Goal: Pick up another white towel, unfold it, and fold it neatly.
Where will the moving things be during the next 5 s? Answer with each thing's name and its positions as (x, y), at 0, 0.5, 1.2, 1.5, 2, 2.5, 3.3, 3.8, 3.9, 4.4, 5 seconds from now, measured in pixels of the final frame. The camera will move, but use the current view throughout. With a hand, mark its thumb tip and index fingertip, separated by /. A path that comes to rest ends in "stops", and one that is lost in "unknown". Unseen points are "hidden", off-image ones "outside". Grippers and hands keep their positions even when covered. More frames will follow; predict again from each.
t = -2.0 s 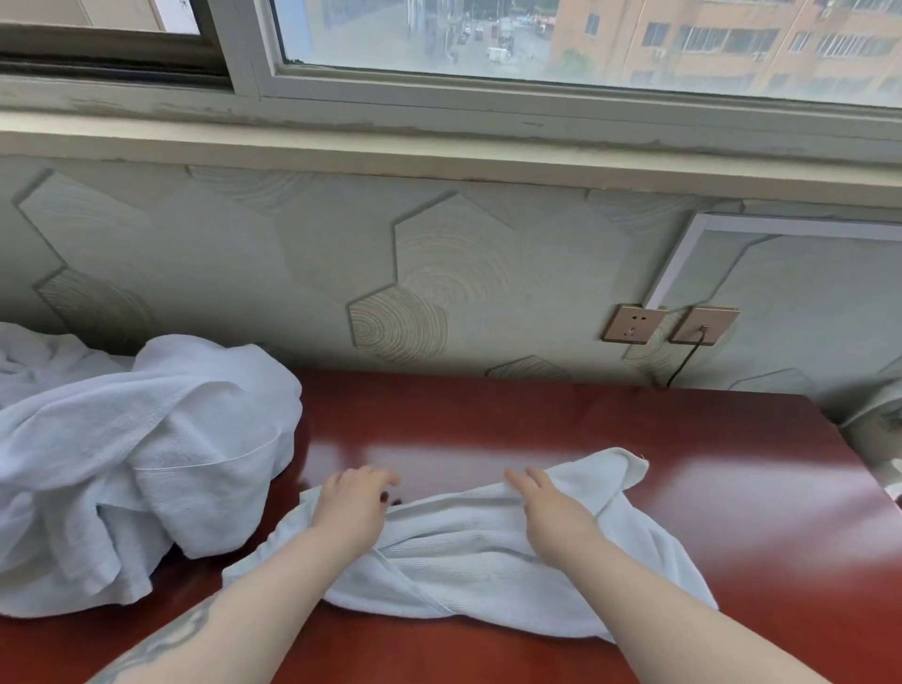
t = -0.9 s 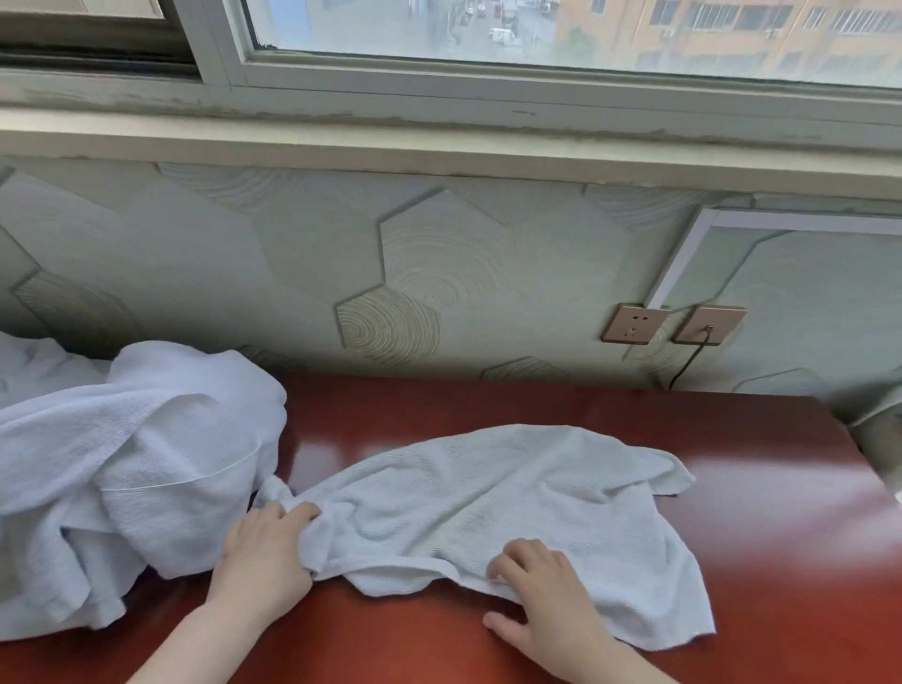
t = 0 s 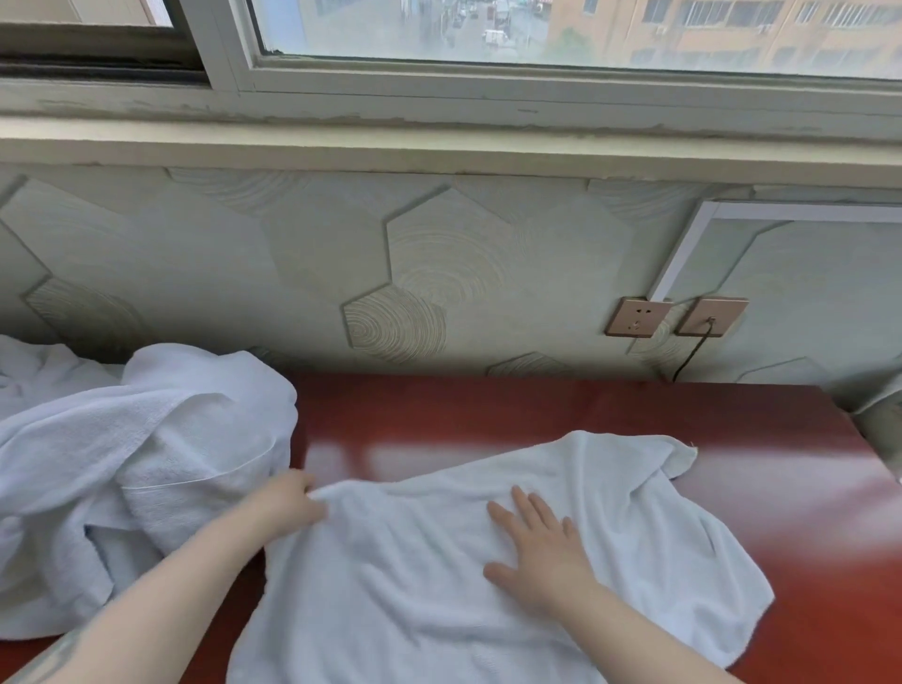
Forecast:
white hand towel: (486, 564) (486, 552) (534, 575) (525, 567) (525, 566) (534, 564) (529, 527) (536, 536) (538, 538) (506, 547) (500, 543)
left hand: (325, 511)/(312, 510) (313, 479)/(326, 435) (440, 538)/(415, 498) (421, 574)/(404, 484) (433, 455)/(443, 425) (415, 467)/(418, 462) (448, 456)/(410, 408) (387, 517)/(352, 484) (367, 544)/(340, 522) (495, 572)/(471, 502) (667, 573)/(648, 511)
right hand: (487, 560)/(490, 494) (603, 527)/(610, 500) (612, 555)/(627, 500) (542, 567)/(566, 513) (550, 490)/(527, 449) (600, 455)/(593, 447) (563, 462)/(561, 419) (508, 528)/(513, 499) (476, 572)/(485, 525) (551, 558)/(587, 509) (708, 546)/(709, 495)

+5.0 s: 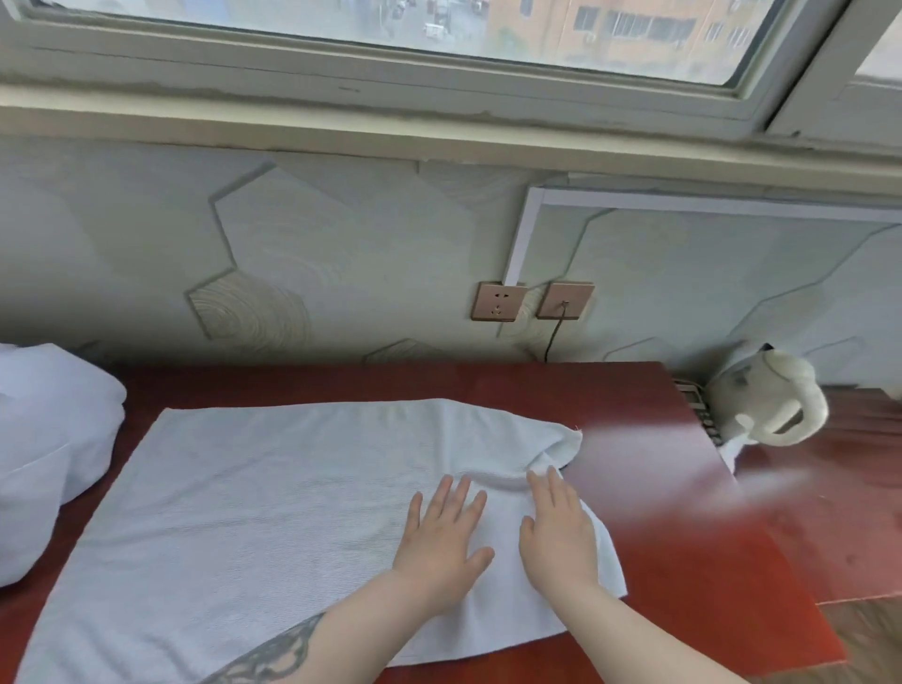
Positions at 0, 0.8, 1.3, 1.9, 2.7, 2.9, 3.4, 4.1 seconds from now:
white hand towel: (338, 529) (353, 501) (324, 524) (324, 525) (304, 535) (295, 529) (212, 563) (160, 570)
left hand: (488, 541)/(481, 484) (554, 487)/(543, 463) (461, 502)/(495, 487) (423, 550)/(433, 519) (369, 553)/(365, 537) (326, 573)/(321, 556) (116, 643)/(113, 618) (7, 674)/(2, 671)
right hand: (531, 512)/(538, 464) (508, 528)/(507, 499) (521, 441)/(516, 423) (538, 452)/(550, 444) (503, 387)/(511, 391) (442, 382)/(451, 394) (238, 390)/(246, 407) (137, 409)/(135, 408)

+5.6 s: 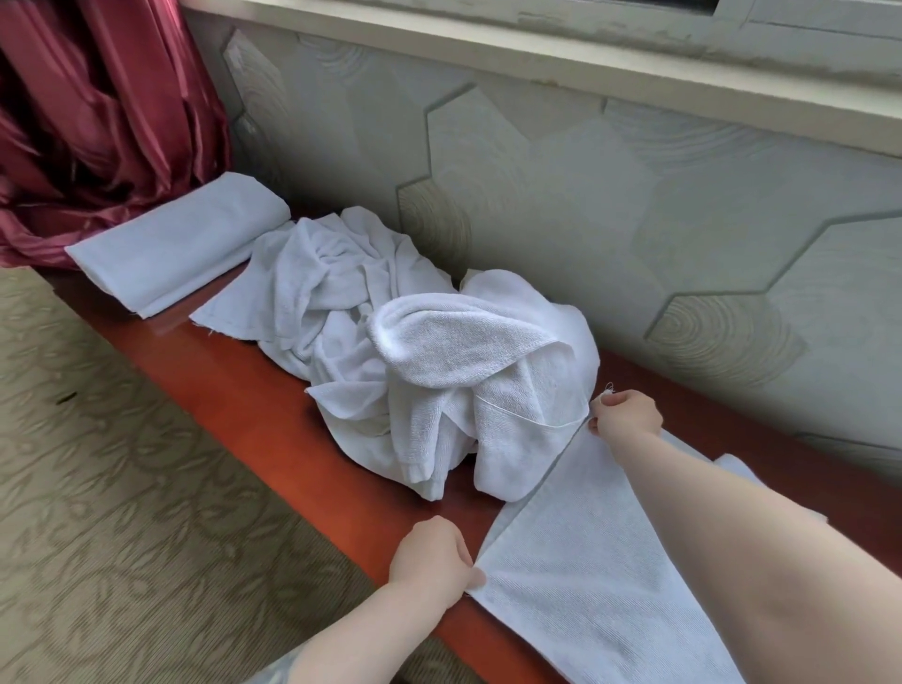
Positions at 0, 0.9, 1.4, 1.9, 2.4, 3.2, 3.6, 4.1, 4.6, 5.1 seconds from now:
white hand towel: (627, 564) (640, 577) (750, 677) outside outside outside outside outside outside outside
left hand: (474, 579)/(473, 575) (499, 553)/(492, 551) outside/(573, 681) (702, 591)/(702, 585) (725, 560)/(697, 541) (694, 589)/(673, 592) (690, 551)/(691, 550) (741, 510)/(703, 483) (730, 524)/(739, 510) (723, 517)/(732, 510)
right hand: (588, 403)/(598, 401) (679, 545)/(677, 517) (807, 682)/(815, 627) (880, 623)/(847, 587) (743, 500)/(721, 472) (738, 512)/(730, 509) outside/(878, 591) outside outside outside

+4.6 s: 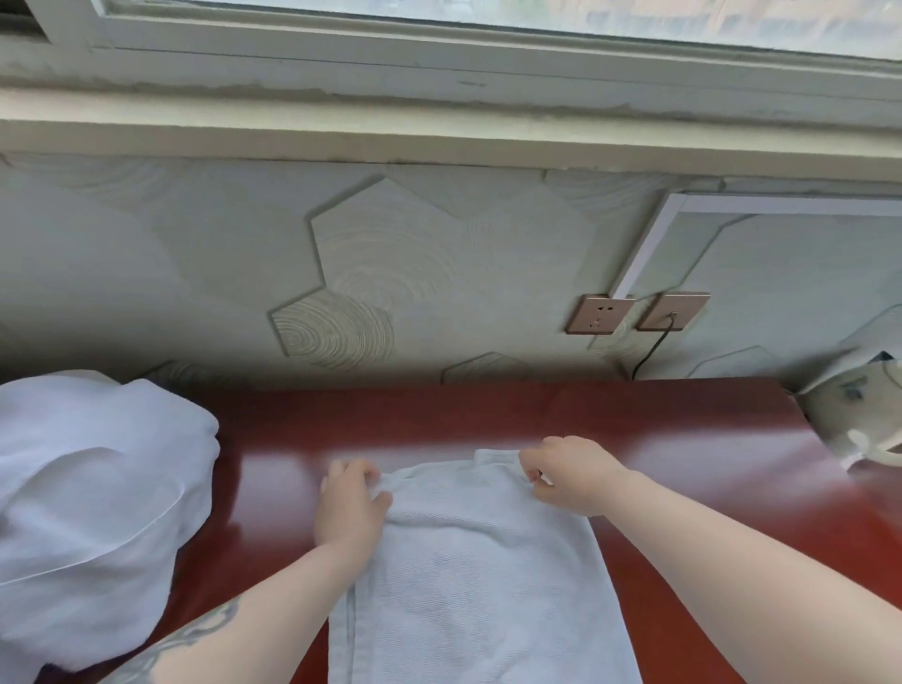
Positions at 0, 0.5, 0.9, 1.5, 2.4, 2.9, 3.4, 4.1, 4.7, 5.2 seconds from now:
white hand towel: (476, 581) (479, 579) (488, 578) (484, 575) (485, 573) (482, 572) (489, 593) (482, 627) (471, 625) (467, 642)
left hand: (383, 496)/(381, 482) (377, 494)/(375, 486) (379, 487)/(381, 490) (362, 475)/(368, 473) (357, 458)/(371, 453) (349, 451)/(358, 432) (382, 615)/(362, 622) (355, 649)/(346, 643) outside/(330, 680) outside
right hand: (538, 475)/(535, 474) (559, 455)/(558, 456) (559, 465)/(564, 454) (574, 466)/(575, 468) (588, 455)/(584, 450) (570, 455)/(574, 432) (441, 665)/(425, 640) outside outside outside

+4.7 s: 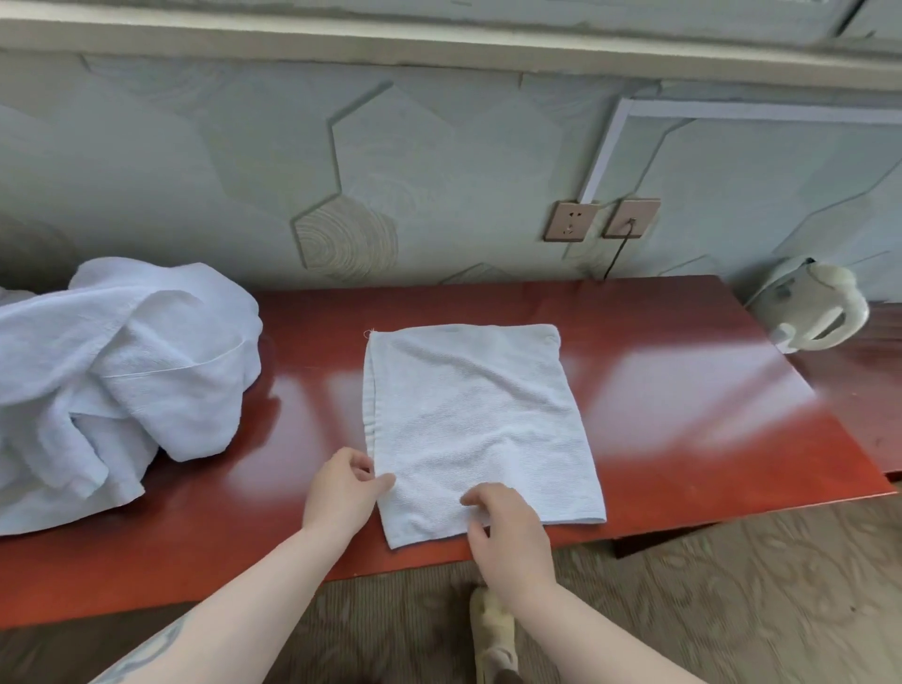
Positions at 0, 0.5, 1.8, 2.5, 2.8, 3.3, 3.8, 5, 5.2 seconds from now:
white hand towel: (476, 426) (475, 430) (483, 424) (484, 423) (487, 425) (493, 435) stops
left hand: (392, 476)/(373, 466) (423, 545)/(417, 528) (402, 531)/(404, 530) (362, 527)/(373, 537) (355, 533)/(363, 539) (395, 517)/(388, 530) (395, 508)/(382, 521) (375, 536)/(369, 532) (391, 531)/(379, 538)
right hand: (478, 510)/(461, 496) (598, 536)/(593, 512) (605, 494)/(605, 483) (622, 498)/(617, 490) (635, 501)/(614, 473) (626, 503)/(617, 482) (626, 489)/(621, 479) (625, 501)/(625, 492) (627, 504)/(624, 495)

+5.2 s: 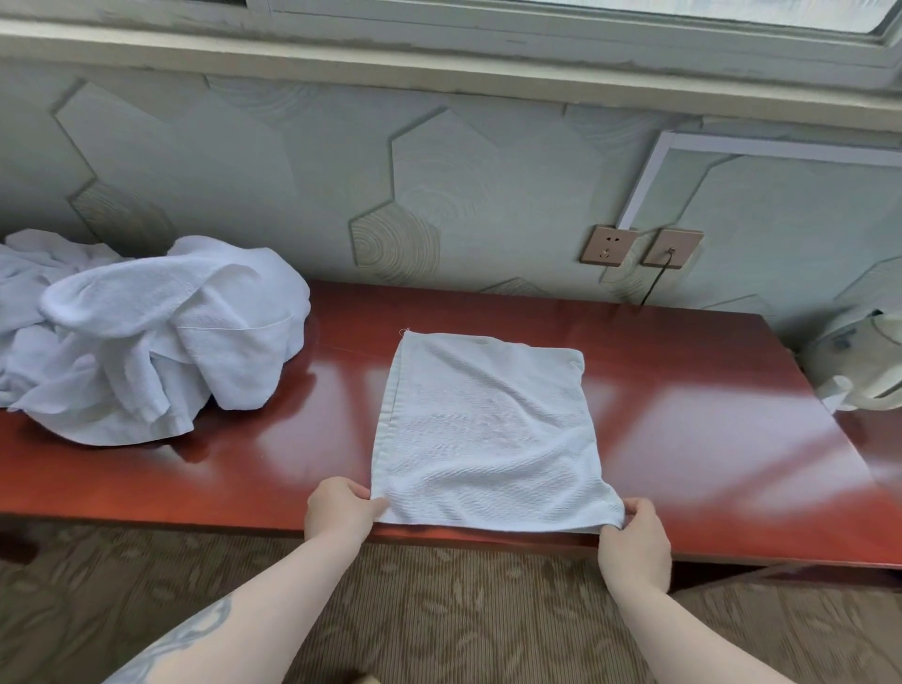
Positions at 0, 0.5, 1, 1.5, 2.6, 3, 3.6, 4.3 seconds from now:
white hand towel: (489, 430) (486, 433) (492, 435) (485, 422) (460, 416) (467, 421) (446, 421) (464, 435)
left hand: (387, 500)/(376, 503) (373, 460)/(361, 457) (381, 381)/(389, 379) (409, 342)/(405, 335) (403, 332)/(407, 335) (404, 333)/(404, 330) (386, 331)/(387, 332) (554, 348)/(557, 344)
right hand: (617, 518)/(617, 509) (571, 504)/(559, 452) (372, 478)/(388, 465) (384, 457)/(397, 455) (367, 464)/(368, 475) (336, 494)/(353, 485) (355, 466)/(360, 466) (580, 483)/(593, 497)

